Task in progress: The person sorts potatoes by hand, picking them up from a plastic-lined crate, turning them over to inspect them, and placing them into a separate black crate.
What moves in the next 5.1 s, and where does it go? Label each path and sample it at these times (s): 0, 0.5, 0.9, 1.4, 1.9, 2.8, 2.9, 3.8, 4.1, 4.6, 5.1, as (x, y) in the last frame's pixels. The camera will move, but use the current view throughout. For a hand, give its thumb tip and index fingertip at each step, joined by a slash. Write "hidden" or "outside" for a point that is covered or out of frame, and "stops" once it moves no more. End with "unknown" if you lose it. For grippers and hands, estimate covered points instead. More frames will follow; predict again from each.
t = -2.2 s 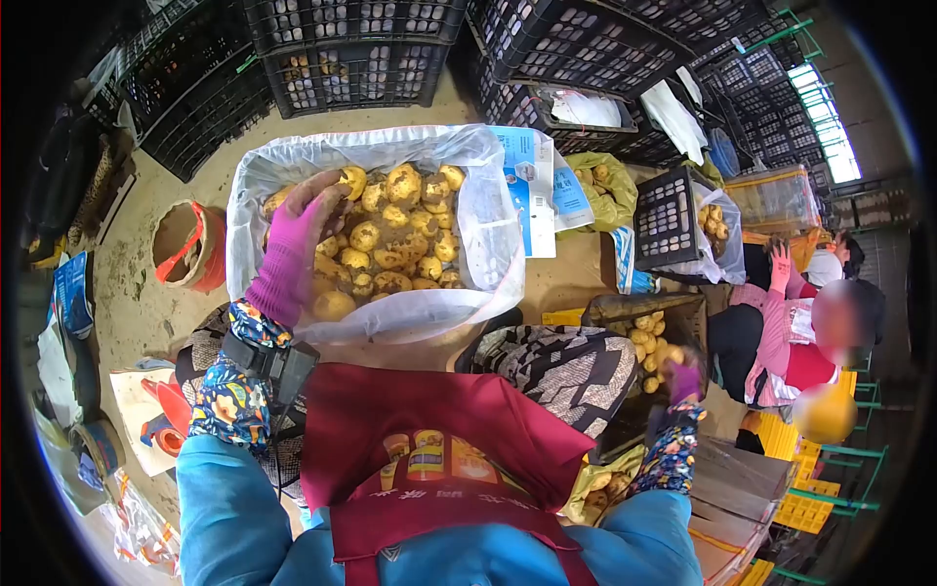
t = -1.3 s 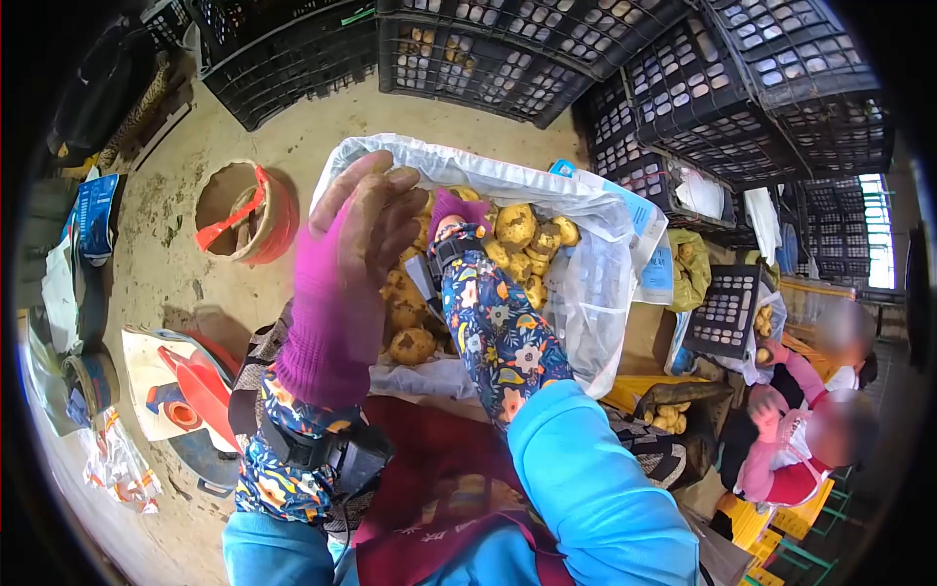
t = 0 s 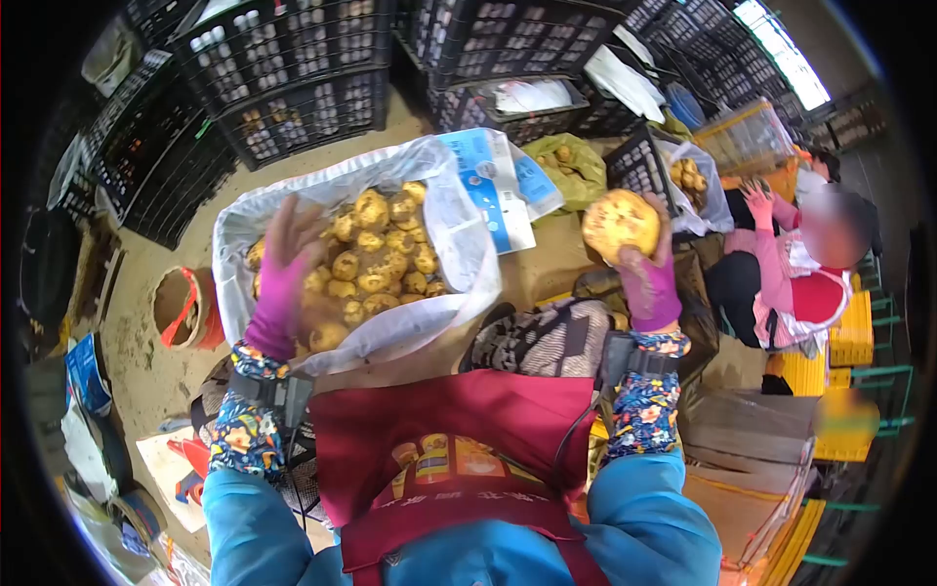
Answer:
mud-flecked yellow potato: hidden hidden hidden (390, 200) (326, 235) (330, 222) (330, 213) (341, 242) (337, 252) (647, 257) hidden
left hand: (322, 248)/(297, 196) (279, 226)/(269, 194) (254, 221)/(244, 189) (265, 213)/(258, 191) (317, 233)/(313, 239) (305, 233)/(312, 224) (298, 229)/(310, 218) (316, 252)/(315, 228) (312, 256)/(317, 233) (331, 244)/(334, 230) (285, 241)/(281, 222)
right hand: (621, 254)/(640, 201) (670, 317)/(672, 318) (407, 195)/(416, 212) (385, 191)/(389, 185) (320, 261)/(312, 214) (329, 240)/(331, 201) (337, 227)/(337, 201) (343, 217)/(334, 227) (335, 233)/(338, 239) (666, 277)/(643, 238) (861, 432)/(868, 436)

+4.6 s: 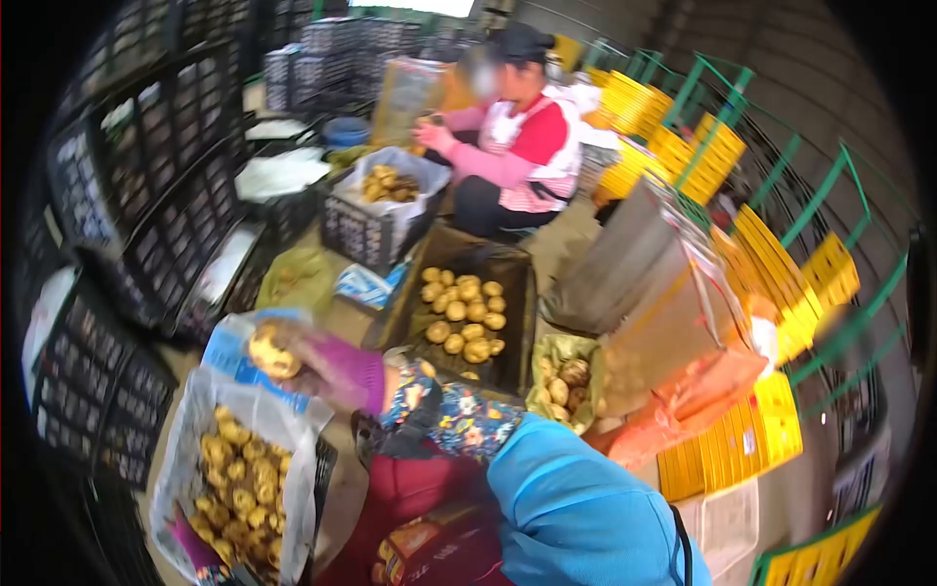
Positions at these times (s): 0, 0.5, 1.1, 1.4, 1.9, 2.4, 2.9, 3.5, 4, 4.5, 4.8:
oval yellow potato: hidden hidden hidden hidden hidden (196, 481) (198, 487) (713, 183) hidden hidden hidden
round muddy yellow potato: (205, 455) (205, 455) (205, 455) (205, 455) (205, 455) (205, 455) (205, 455) hidden hidden (209, 446) (183, 492)
left hand: (201, 499)/(196, 489) (188, 520)/(177, 511) (155, 525)/(152, 517) (154, 518)/(152, 510) (162, 513)/(157, 505) (189, 499)/(190, 487) (219, 507)/(179, 484) (238, 492)/(213, 469) (190, 517)/(176, 505) (143, 523)/(141, 512) (166, 515)/(168, 510)
right hand: (289, 348)/(268, 338) (676, 156)/(688, 148) (236, 451)/(221, 437) (223, 424)/(215, 422) (230, 424)/(218, 419) (213, 503)/(178, 458) (212, 500)/(188, 469) (693, 180)/(728, 172) (334, 286)/(335, 291) (206, 461)/(214, 432) (197, 499)/(172, 473)

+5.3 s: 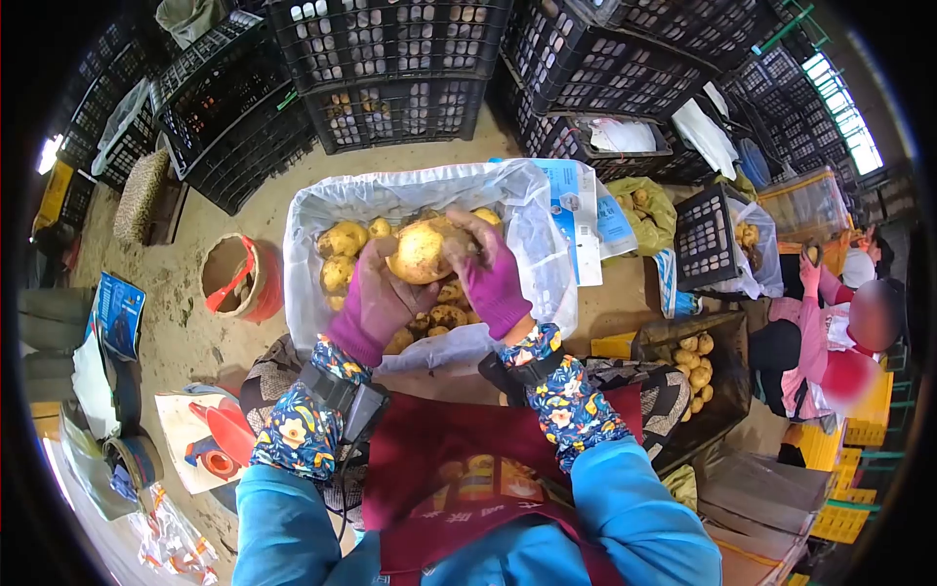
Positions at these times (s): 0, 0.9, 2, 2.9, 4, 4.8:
round muddy yellow potato: (422, 251) (409, 239) (708, 399) hidden hidden hidden
large oblong yellow potato: hidden hidden hidden (476, 220) (433, 247) (591, 282)
left hand: (394, 248)/(425, 234) (378, 237)/(418, 222) (396, 236)/(432, 234) (325, 205)/(369, 205) (407, 256)/(415, 217) (470, 304)/(458, 223)
right hand: (444, 247)/(457, 213) (467, 225)/(477, 192) (706, 396)/(713, 391) (472, 232)/(489, 207) (476, 258)/(482, 257) (634, 268)/(614, 245)

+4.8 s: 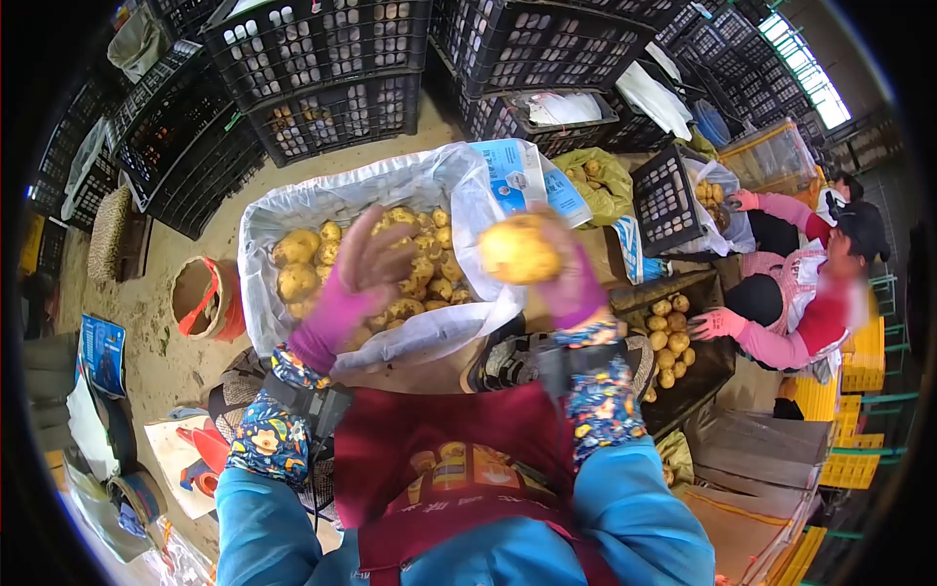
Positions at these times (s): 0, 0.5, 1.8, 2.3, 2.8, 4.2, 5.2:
round yellow potato: hidden hidden (358, 249) (347, 265) (610, 251) hidden hidden
oblong pale yellow potato: hidden hidden hidden hidden hidden (367, 226) (328, 236)
left hand: (392, 286)/(377, 211) (291, 232)/(293, 199) (328, 235)/(353, 230) (344, 267)/(354, 243) (341, 229)/(392, 253) (238, 226)/(273, 221) (317, 249)/(316, 218)
right hand: (562, 230)/(542, 211) (670, 280)/(672, 280) (354, 266)/(360, 219) (360, 260)/(363, 237) (623, 247)/(610, 233) (355, 237)/(375, 206) (372, 229)/(362, 233)

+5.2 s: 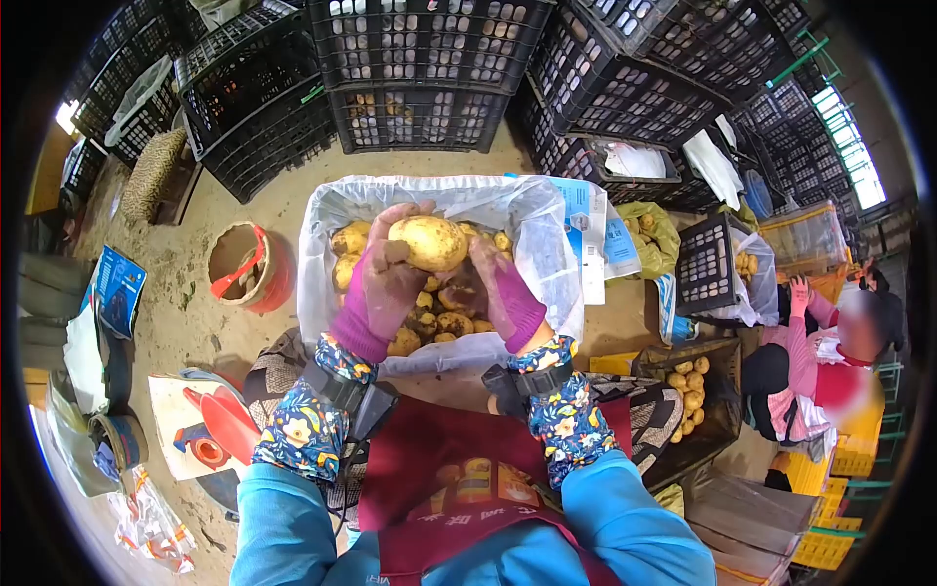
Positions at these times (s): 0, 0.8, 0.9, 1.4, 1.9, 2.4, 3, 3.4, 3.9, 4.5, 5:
oblong pale yellow potato: (429, 242) (674, 312) (715, 361) hidden hidden hidden hidden hidden hidden hidden hidden
small round yellow potato: hidden hidden hidden hidden hidden hidden (436, 238) (438, 233) (701, 331) hidden hidden
muddy golden potato: hidden hidden hidden (463, 288) (463, 288) (463, 288) (463, 288) (463, 288) (463, 288) (463, 288) (440, 289)
left hand: (419, 252)/(425, 221) (395, 239)/(402, 222) (382, 232)/(393, 217) (365, 226)/(376, 213) (367, 208)/(379, 211) (399, 240)/(403, 236) (324, 218)/(343, 212) (366, 218)/(372, 212) (385, 232)/(391, 227) (320, 213)/(339, 199) (326, 205)/(343, 197)
right hand: (475, 246)/(458, 245) (688, 311)/(702, 280) (722, 356)/(737, 338) (611, 270)/(623, 225) (490, 278)/(476, 257) (470, 260)/(474, 231) (426, 257)/(452, 226) (456, 217)/(428, 226) (709, 332)/(699, 316) (488, 269)/(484, 240) (424, 290)/(425, 261)

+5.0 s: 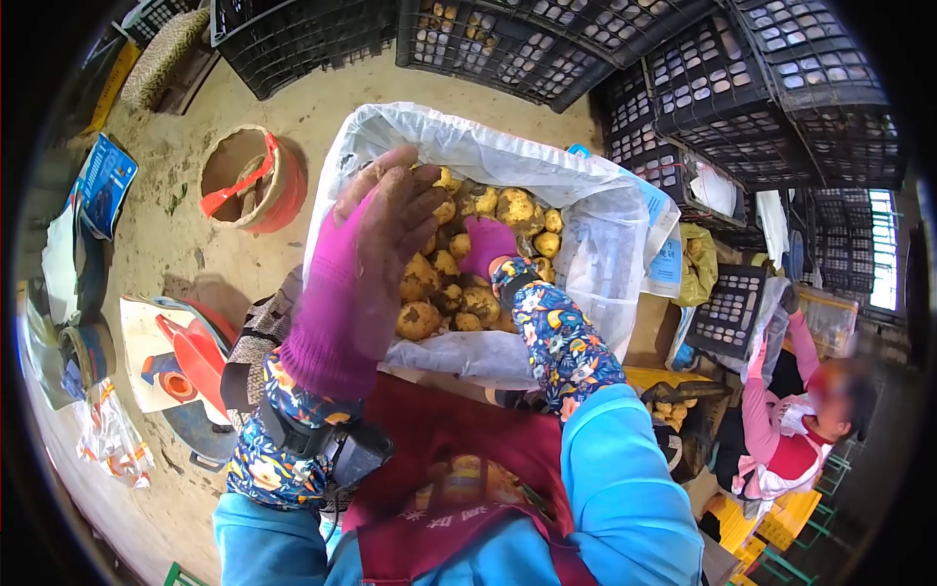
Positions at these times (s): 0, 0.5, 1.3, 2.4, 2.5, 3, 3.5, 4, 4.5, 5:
muddy golden potato: (476, 261) (523, 264) (704, 426) hidden hidden hidden hidden hidden hidden hidden
round golden potato: hidden hidden hidden hidden hidden (384, 279) (528, 285) (703, 401) hidden hidden
left hand: (390, 175)/(413, 155) (512, 251)/(530, 252) (486, 268)/(502, 238) (386, 190)/(399, 167) (384, 202)/(399, 177) (304, 185)/(331, 150) (515, 278)/(534, 247) (581, 356)/(588, 253) (508, 269)/(515, 219) (423, 207)/(427, 177)
right hand: (459, 261)/(468, 225) (581, 259)/(572, 234) (711, 436)/(715, 422) (467, 199)/(466, 178) (455, 227)/(460, 196) (381, 304)/(379, 254) (568, 276)/(597, 228) (684, 414)/(720, 388) (702, 456)/(706, 447) (515, 221)/(544, 216)

